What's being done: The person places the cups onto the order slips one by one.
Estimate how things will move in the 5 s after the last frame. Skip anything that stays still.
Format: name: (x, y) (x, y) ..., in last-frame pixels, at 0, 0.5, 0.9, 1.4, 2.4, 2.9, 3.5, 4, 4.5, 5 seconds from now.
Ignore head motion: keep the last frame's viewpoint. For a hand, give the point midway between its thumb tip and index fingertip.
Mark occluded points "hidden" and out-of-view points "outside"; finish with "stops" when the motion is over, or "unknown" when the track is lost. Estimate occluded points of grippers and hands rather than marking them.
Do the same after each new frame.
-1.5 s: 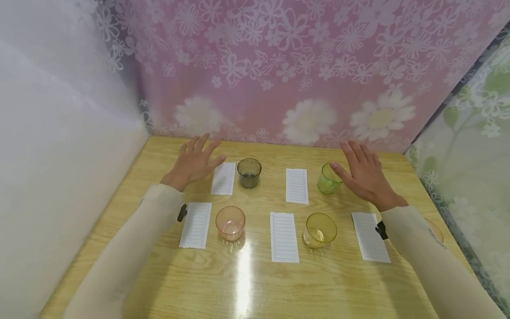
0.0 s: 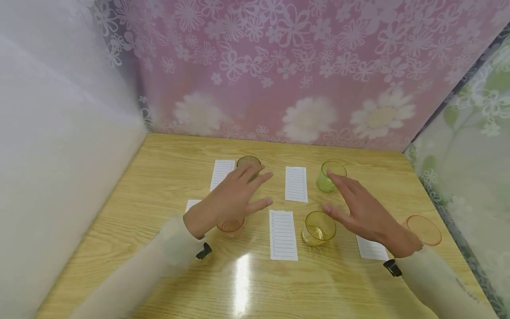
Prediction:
yellow transparent cup: (319, 228) (319, 228) (319, 228) (319, 228) (318, 227) (315, 223) (303, 223) (301, 226) (302, 226) (294, 224)
white paper order slip: (283, 235) (283, 235) (283, 235) (283, 235) (286, 232) (291, 233) (296, 236) (290, 240) stops
left hand: (277, 187) (290, 208) (292, 220) (295, 227) (282, 233) (288, 233) (295, 234) unknown
right hand: (330, 190) (327, 209) (326, 219) (325, 223) (324, 226) (321, 223) (312, 224) (309, 226) (309, 225) (304, 217)

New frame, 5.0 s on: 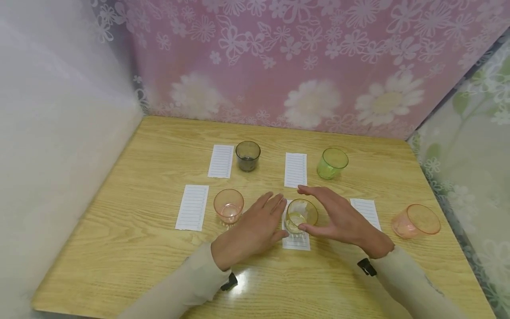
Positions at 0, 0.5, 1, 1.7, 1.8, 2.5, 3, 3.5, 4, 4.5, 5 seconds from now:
pink transparent cup: (229, 206) (229, 206) (229, 206) (229, 206) (229, 206) (229, 206) (227, 206) (228, 206) (225, 204) (219, 203) (212, 202)
white paper order slip: (192, 207) (192, 207) (192, 207) (192, 207) (192, 207) (192, 207) (192, 207) (192, 208) (198, 208) (202, 211) (205, 215)
left hand: (291, 216) (272, 203) (237, 188) (207, 196) (204, 197) (194, 205) (194, 206) (193, 207) (199, 207) (205, 209) (208, 210)
right hand: (304, 206) (291, 199) (269, 197) (254, 197) (252, 198) (238, 204) (237, 204) (235, 205) (233, 204) (227, 203) (218, 202)

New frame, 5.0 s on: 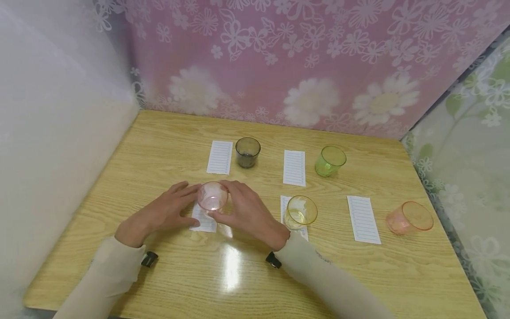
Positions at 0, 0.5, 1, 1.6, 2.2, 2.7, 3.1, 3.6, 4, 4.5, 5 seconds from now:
left hand: (208, 207) (209, 208) (208, 208) (207, 208) (196, 190) (198, 174) (205, 163) (209, 156) (212, 152) (217, 152) (220, 154)
right hand: (219, 198) (215, 197) (213, 198) (215, 196) (233, 182) (256, 163) (271, 147) (272, 137) (270, 138) (263, 143) (259, 142)

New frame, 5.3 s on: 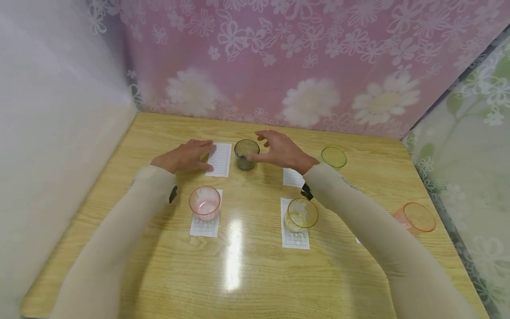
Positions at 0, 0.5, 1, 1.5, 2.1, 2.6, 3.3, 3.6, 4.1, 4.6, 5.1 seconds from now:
dark gray transparent cup: (246, 154) (247, 154) (248, 156) (248, 154) (240, 150) (233, 152) stops
white paper order slip: (219, 159) (219, 159) (220, 161) (221, 161) (227, 163) (231, 166) stops
left hand: (220, 156) (220, 159) (221, 159) (221, 160) (228, 161) (230, 161) (230, 160) (229, 160) (223, 152) (221, 141) (234, 147)
right hand: (257, 145) (254, 148) (254, 150) (255, 150) (248, 146) (240, 148) (237, 149) (242, 146) (261, 139) (282, 138) (297, 141)

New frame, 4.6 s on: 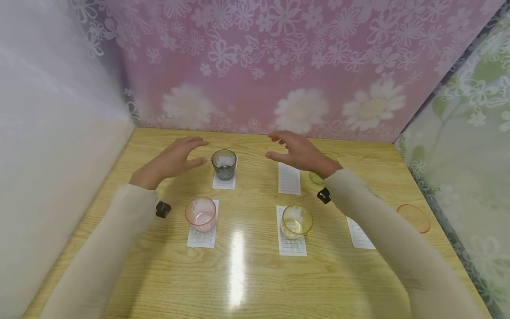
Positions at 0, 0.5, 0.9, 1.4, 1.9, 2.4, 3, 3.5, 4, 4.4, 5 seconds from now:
green transparent cup: (317, 176) (317, 176) (317, 176) (317, 176) (317, 176) (317, 176) (317, 176) (317, 176) (327, 169) stops
left hand: (214, 151) (226, 156) (247, 163) (272, 171) (285, 170) (286, 170) (288, 168) (289, 170) (292, 175) (291, 175) unknown
right hand: (272, 146) (287, 148) (299, 149) (312, 151) (323, 153) (330, 153) (333, 152) (332, 154) (329, 160) stops

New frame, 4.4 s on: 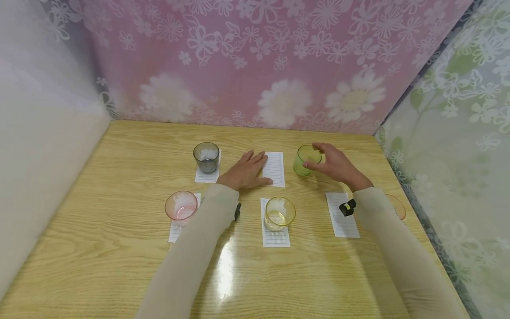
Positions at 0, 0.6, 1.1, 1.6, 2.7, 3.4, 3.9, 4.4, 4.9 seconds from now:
green transparent cup: (308, 159) (308, 160) (307, 159) (299, 158) (283, 159) stops
right hand: (312, 154) (312, 154) (313, 154) (305, 154) (291, 155) (294, 150) (301, 149) (316, 155) (335, 160)

